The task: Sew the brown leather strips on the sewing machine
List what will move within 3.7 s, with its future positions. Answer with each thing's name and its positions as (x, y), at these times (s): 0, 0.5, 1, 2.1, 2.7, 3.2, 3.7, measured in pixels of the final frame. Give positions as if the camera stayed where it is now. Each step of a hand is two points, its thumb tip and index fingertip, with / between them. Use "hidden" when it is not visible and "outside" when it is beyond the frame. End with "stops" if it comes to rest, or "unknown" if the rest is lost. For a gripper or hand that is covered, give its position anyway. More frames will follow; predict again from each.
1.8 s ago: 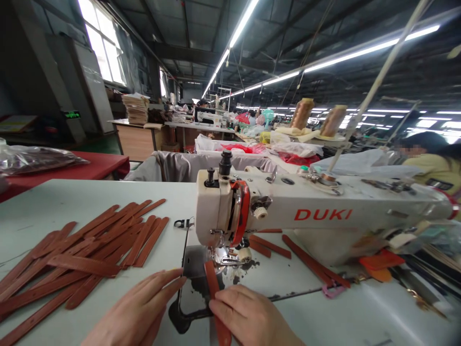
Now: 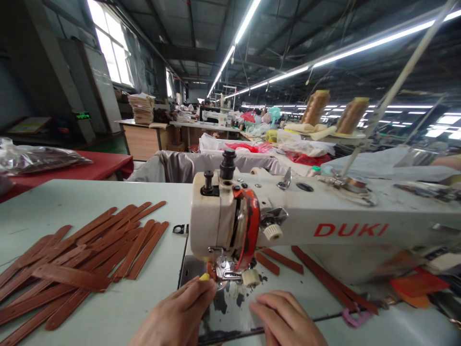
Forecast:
brown leather strip: (211, 272) (206, 287) (201, 304) (210, 301) (211, 274) hidden hidden
brown leather strip: (267, 262) (267, 262) (267, 262) (260, 255) (267, 259) outside (212, 345)

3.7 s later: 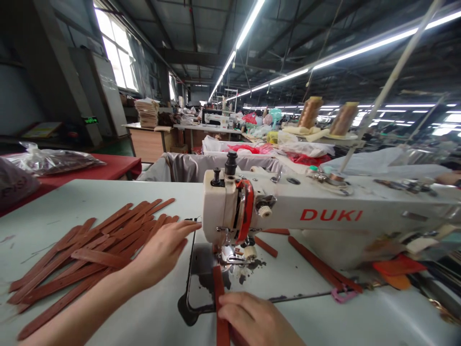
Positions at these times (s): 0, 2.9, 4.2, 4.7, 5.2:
brown leather strip: (220, 304) (215, 282) (218, 268) (217, 252) (207, 249)
brown leather strip: (264, 246) (264, 246) hidden (277, 240) (218, 299)
left hand: (198, 237)/(204, 239) (214, 280)/(213, 256) (218, 278)/(229, 263) (211, 279)/(229, 262) (213, 242)/(212, 241)
right hand: (228, 316)/(217, 320) (214, 319)/(210, 331) unknown

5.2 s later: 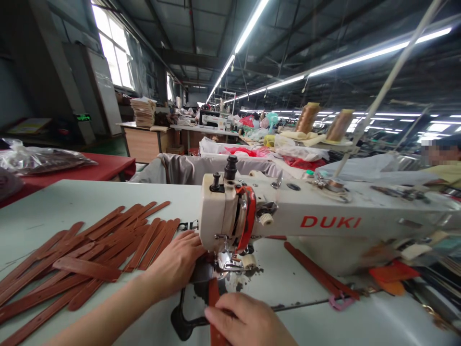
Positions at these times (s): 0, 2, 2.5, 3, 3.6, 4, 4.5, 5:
brown leather strip: (204, 256) (184, 224) (168, 255) stops
brown leather strip: (215, 309) (213, 263) (204, 306) (214, 294) (216, 290) (213, 266) (213, 261) (194, 243)
brown leather strip: (275, 237) (275, 237) (275, 237) (275, 237) (276, 241) (277, 244) (278, 247) (215, 304)
left hand: (210, 248)/(209, 247) (214, 243)/(213, 236) (196, 273)/(203, 272) unknown
right hand: (215, 324)/(209, 317) (278, 320)/(247, 297) unknown

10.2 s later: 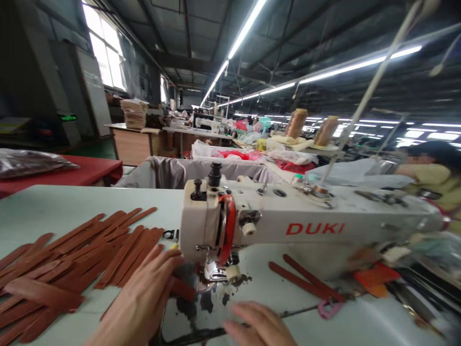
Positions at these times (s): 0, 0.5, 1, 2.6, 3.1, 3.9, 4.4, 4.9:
brown leather strip: hidden (146, 309) (130, 289) stops
brown leather strip: (180, 287) (165, 254) (147, 253) stops
brown leather strip: (297, 281) (284, 280) hidden (200, 278) (199, 288) (197, 305) (199, 295) (196, 279)
brown leather strip: (312, 278) (312, 278) (312, 278) (312, 278) (312, 278) (312, 278) (312, 278) (301, 278)
left hand: (174, 278)/(189, 263) (160, 280)/(183, 273) (161, 322)/(186, 300) (181, 296)/(200, 285) (183, 270)/(183, 271) (180, 326)/(206, 297) (190, 309)/(210, 292) (186, 312)/(208, 290)

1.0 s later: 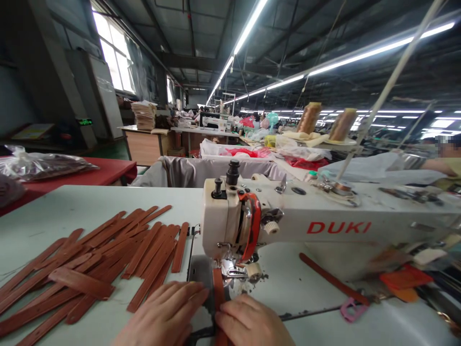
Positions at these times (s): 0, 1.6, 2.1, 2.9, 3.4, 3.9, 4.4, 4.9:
brown leather strip: hidden (218, 275) (218, 284) (218, 300) (218, 290) (215, 275) (215, 269) (198, 253)
brown leather strip: (332, 279) (332, 279) (332, 279) (332, 279) (332, 279) (318, 277) (315, 275) (218, 318)
left hand: (183, 314)/(205, 295) (200, 290)/(217, 281) (199, 266)/(200, 267) (201, 319)/(225, 293) (209, 304)/(228, 288) (206, 306)/(226, 286) (203, 303)/(225, 282) (206, 257)/(207, 242)

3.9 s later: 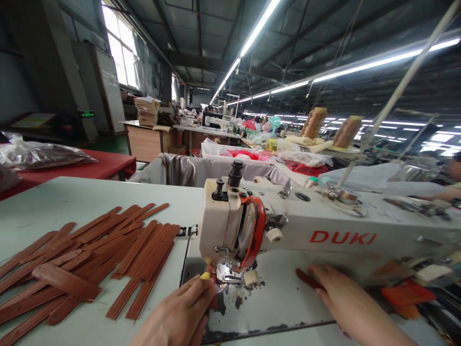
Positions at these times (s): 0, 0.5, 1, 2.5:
brown leather strip: (212, 281) (211, 275) (195, 256) (185, 245)
brown leather strip: (317, 286) (316, 286) (212, 328) (213, 280)
left hand: (200, 313)/(222, 292) (197, 309)/(221, 288) (202, 260)/(204, 244) (198, 311)/(226, 290)
right hand: (324, 285)/(308, 273) (313, 289)/(300, 292) (217, 338)/(205, 342) unknown

